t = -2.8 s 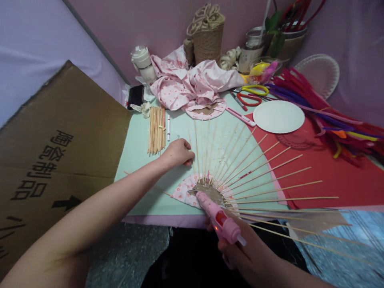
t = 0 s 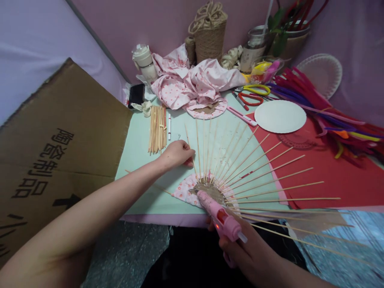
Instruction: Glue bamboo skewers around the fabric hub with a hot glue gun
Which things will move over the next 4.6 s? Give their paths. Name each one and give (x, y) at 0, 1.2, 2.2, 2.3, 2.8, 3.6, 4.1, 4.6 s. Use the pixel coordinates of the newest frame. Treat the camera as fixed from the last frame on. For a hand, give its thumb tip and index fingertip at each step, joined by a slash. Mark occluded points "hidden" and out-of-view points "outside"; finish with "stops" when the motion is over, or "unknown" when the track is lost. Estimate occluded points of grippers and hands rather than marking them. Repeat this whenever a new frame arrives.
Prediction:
pink hot glue gun: (222, 219) (224, 223) (245, 215) stops
left hand: (194, 154)/(191, 154) (188, 152)/(184, 156) (176, 163)/(178, 162) (181, 154)/(182, 152) (189, 133)/(187, 130) (190, 134)/(191, 136) (190, 138)/(188, 127) (194, 162)/(195, 166)
right hand: (216, 233)/(214, 233) (216, 237)/(213, 233) (270, 262)/(224, 224) (258, 248)/(221, 218) (246, 238)/(219, 222) (247, 237)/(221, 218) (247, 234)/(219, 213) (246, 234)/(219, 218)

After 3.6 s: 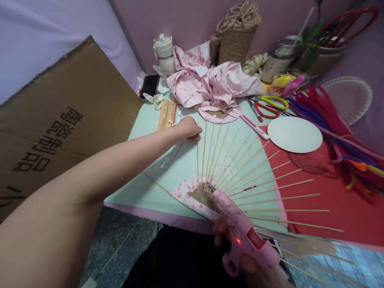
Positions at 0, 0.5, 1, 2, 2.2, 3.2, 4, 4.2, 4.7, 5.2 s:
left hand: (199, 135)/(199, 137) (198, 139)/(197, 127) (198, 165)/(198, 168) (198, 169)/(197, 165) (196, 167)/(195, 166) (197, 174)/(196, 168) (196, 172)/(196, 168) stops
right hand: (246, 255)/(219, 228) (246, 252)/(217, 222) (245, 252)/(216, 228) (243, 247)/(217, 228) (239, 242)/(216, 223) (240, 245)/(215, 206) (238, 245)/(214, 226) (237, 243)/(213, 219) (238, 245)/(214, 211) (237, 241)/(214, 204)

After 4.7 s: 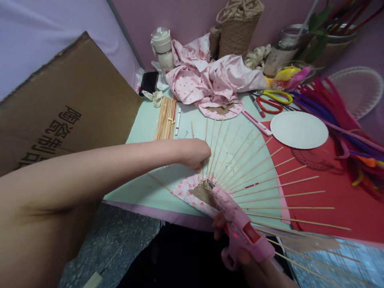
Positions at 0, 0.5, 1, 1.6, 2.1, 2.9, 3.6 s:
right hand: (239, 243)/(215, 209) (237, 240)/(215, 202) (237, 239)/(214, 203) (238, 239)/(214, 202) (236, 239)/(214, 208) (236, 241)/(215, 207) (238, 244)/(216, 220)

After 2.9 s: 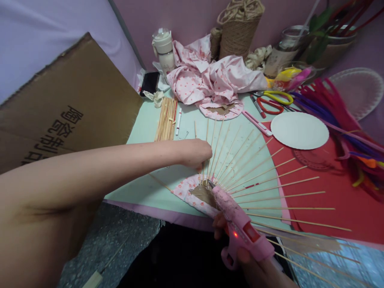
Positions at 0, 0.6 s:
right hand: (236, 241)/(215, 207) (238, 244)/(217, 220)

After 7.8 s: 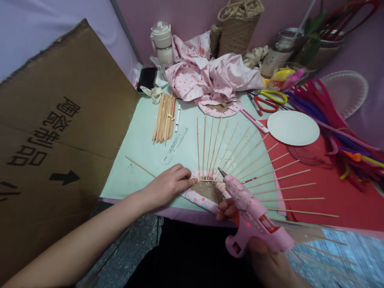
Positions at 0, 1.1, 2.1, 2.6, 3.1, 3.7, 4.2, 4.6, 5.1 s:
pink hot glue gun: (253, 214) hidden (250, 213) (225, 202) (231, 186) (230, 184) (225, 180) stops
bamboo skewer: (196, 179) (196, 179) (173, 152) (159, 135) (183, 158) (195, 157) (188, 147) stops

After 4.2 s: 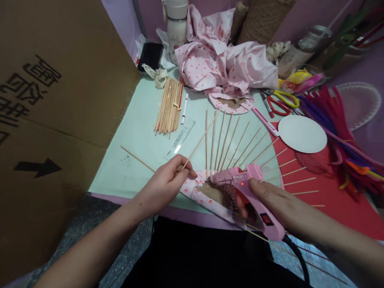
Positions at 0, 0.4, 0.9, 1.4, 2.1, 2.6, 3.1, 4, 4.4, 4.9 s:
pink hot glue gun: (246, 185) (245, 185) (244, 184) (240, 182) (238, 180) (236, 178) (260, 208) (269, 218) (269, 220) (268, 222)
bamboo skewer: (200, 142) (200, 142) (200, 142) (201, 144) (199, 148) (199, 145) (167, 105) (199, 137) (198, 139) (201, 145)
left hand: (187, 171)/(192, 172) (187, 169)/(191, 171) (187, 170)/(192, 172) (188, 171)/(192, 172) (189, 171)/(192, 172) (188, 169)/(192, 171) (189, 144)/(188, 147) (203, 147)/(201, 150) (203, 149)/(199, 152) (204, 151)/(200, 154)
right hand: (243, 178)/(242, 213) (241, 177)/(247, 216) (243, 179)/(247, 214) (239, 177)/(245, 213) (237, 176)/(243, 206) (232, 175)/(245, 204) (264, 222)/(233, 217) (278, 231)/(243, 225) (276, 232)/(242, 226) (275, 233)/(238, 224)

